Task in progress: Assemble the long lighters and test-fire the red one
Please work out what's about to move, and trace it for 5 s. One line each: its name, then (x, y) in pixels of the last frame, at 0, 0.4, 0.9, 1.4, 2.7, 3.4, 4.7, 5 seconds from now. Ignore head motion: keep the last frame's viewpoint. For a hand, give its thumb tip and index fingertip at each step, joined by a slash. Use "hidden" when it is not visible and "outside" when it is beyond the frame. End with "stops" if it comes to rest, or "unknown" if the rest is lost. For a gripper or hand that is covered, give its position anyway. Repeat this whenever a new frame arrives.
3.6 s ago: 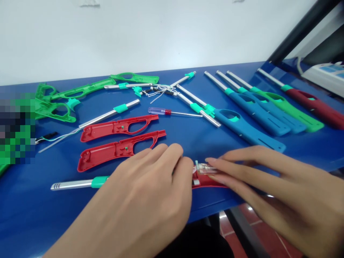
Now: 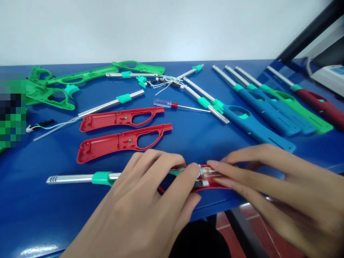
red long lighter with metal nozzle: (197, 181) (195, 181) (192, 180) (192, 179) (172, 184) (172, 184) (172, 184) (166, 183)
red lighter casing half: (123, 142) (123, 142) (123, 142) (123, 142) (123, 142) (109, 146) hidden (209, 173)
left hand: (181, 190)/(199, 192) (186, 185)/(199, 175) (183, 192)/(200, 173) (178, 196)/(196, 174) (65, 146)/(96, 134) (82, 160)/(88, 137) (68, 183)/(96, 175) (115, 183)/(127, 179)
right hand: (236, 178)/(207, 167) (225, 184)/(207, 159) (221, 186)/(208, 163) (236, 192)/(221, 177) (165, 144)/(147, 127) (146, 136)/(132, 126) unknown

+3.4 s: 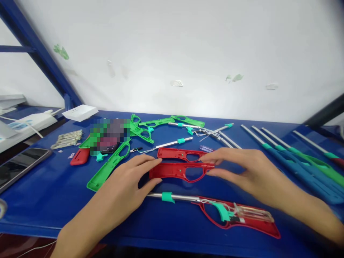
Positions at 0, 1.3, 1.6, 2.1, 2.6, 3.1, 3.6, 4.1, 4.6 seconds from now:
red long lighter with metal nozzle: (224, 212) (224, 212) (219, 210) (218, 211) (216, 211) (225, 209) (226, 208) (226, 208) (223, 209)
red lighter casing half: (180, 171) hidden (256, 211) (247, 214) (246, 214) (304, 208) (284, 223) (290, 213) (260, 216)
left hand: (159, 175)/(162, 161) (180, 186)/(192, 186) (183, 198)/(193, 197) (174, 196)/(195, 203) (178, 196)/(192, 207) (183, 195)/(194, 204) (184, 196)/(195, 201) stops

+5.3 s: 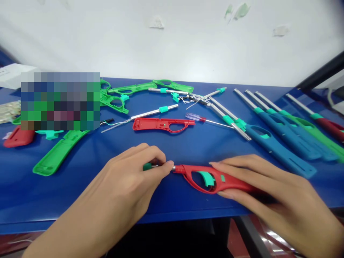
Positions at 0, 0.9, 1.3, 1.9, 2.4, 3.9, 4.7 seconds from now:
red long lighter with metal nozzle: (207, 179) (207, 178) (210, 178) (210, 176) (211, 167) (197, 172) (197, 174)
red lighter casing half: (224, 179) (221, 180) (221, 179) (223, 178) (223, 167) (215, 173) (213, 174)
left hand: (158, 167)/(172, 176) (163, 175)/(185, 164) (207, 187)/(213, 185) (206, 184)/(211, 179) (205, 173)/(212, 164) (165, 172)/(178, 166) (177, 168)/(180, 175)
right hand: (223, 187)/(210, 170) (213, 187)/(210, 181) (216, 186)/(208, 174) (242, 191)/(236, 176) (247, 175)/(230, 164) (240, 181)/(228, 171) (228, 186)/(218, 169)

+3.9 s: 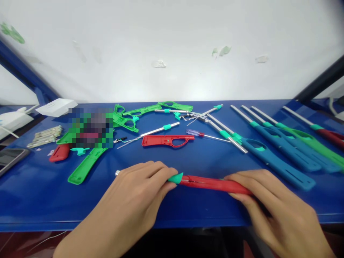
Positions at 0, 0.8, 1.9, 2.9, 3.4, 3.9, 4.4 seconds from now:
red long lighter with metal nozzle: (198, 183) (198, 184) (197, 188) (197, 181) (204, 184) (195, 180) (190, 176)
red lighter casing half: (212, 183) (211, 184) (203, 191) (202, 182) (208, 183) (200, 181) (194, 176)
left hand: (170, 182)/(180, 177) (179, 178)/(182, 185) (178, 180)/(186, 188) (176, 175)/(182, 192) (177, 174)/(188, 176) (178, 170)/(188, 180) (174, 169)/(182, 187)
right hand: (236, 191)/(226, 182) (226, 196)/(217, 180) (206, 183)/(197, 192) (203, 184)/(192, 176) (195, 193)/(192, 175) (197, 185)/(190, 173) (201, 174)/(188, 176)

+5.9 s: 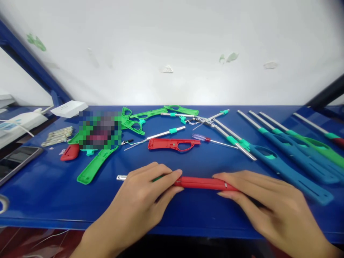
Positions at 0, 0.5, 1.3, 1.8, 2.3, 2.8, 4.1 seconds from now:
left hand: (177, 181)/(184, 174) (159, 177)/(167, 174) (157, 181)/(176, 184) (157, 183)/(174, 196) (166, 182)/(175, 186) (186, 191)/(196, 176) (187, 186)/(204, 176)
right hand: (228, 185)/(215, 183) (228, 186)/(218, 184) (227, 193)/(218, 186) (224, 189)/(212, 186) (211, 188)/(206, 174) (253, 150)/(248, 149) (227, 114)/(227, 106)

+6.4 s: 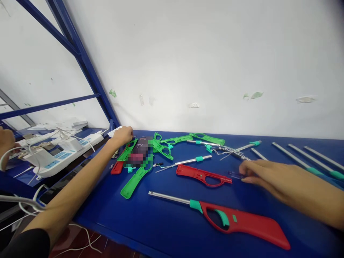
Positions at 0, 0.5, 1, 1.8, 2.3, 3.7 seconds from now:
red long lighter with metal nozzle: (223, 217) (223, 217) (223, 217) (224, 217) (228, 205) (283, 237)
screwdriver with clear purple handle: hidden (269, 149) outside (299, 239) (274, 206) outside
tiny metal screw: hidden hidden (183, 155) (228, 188) (235, 199) (287, 227)

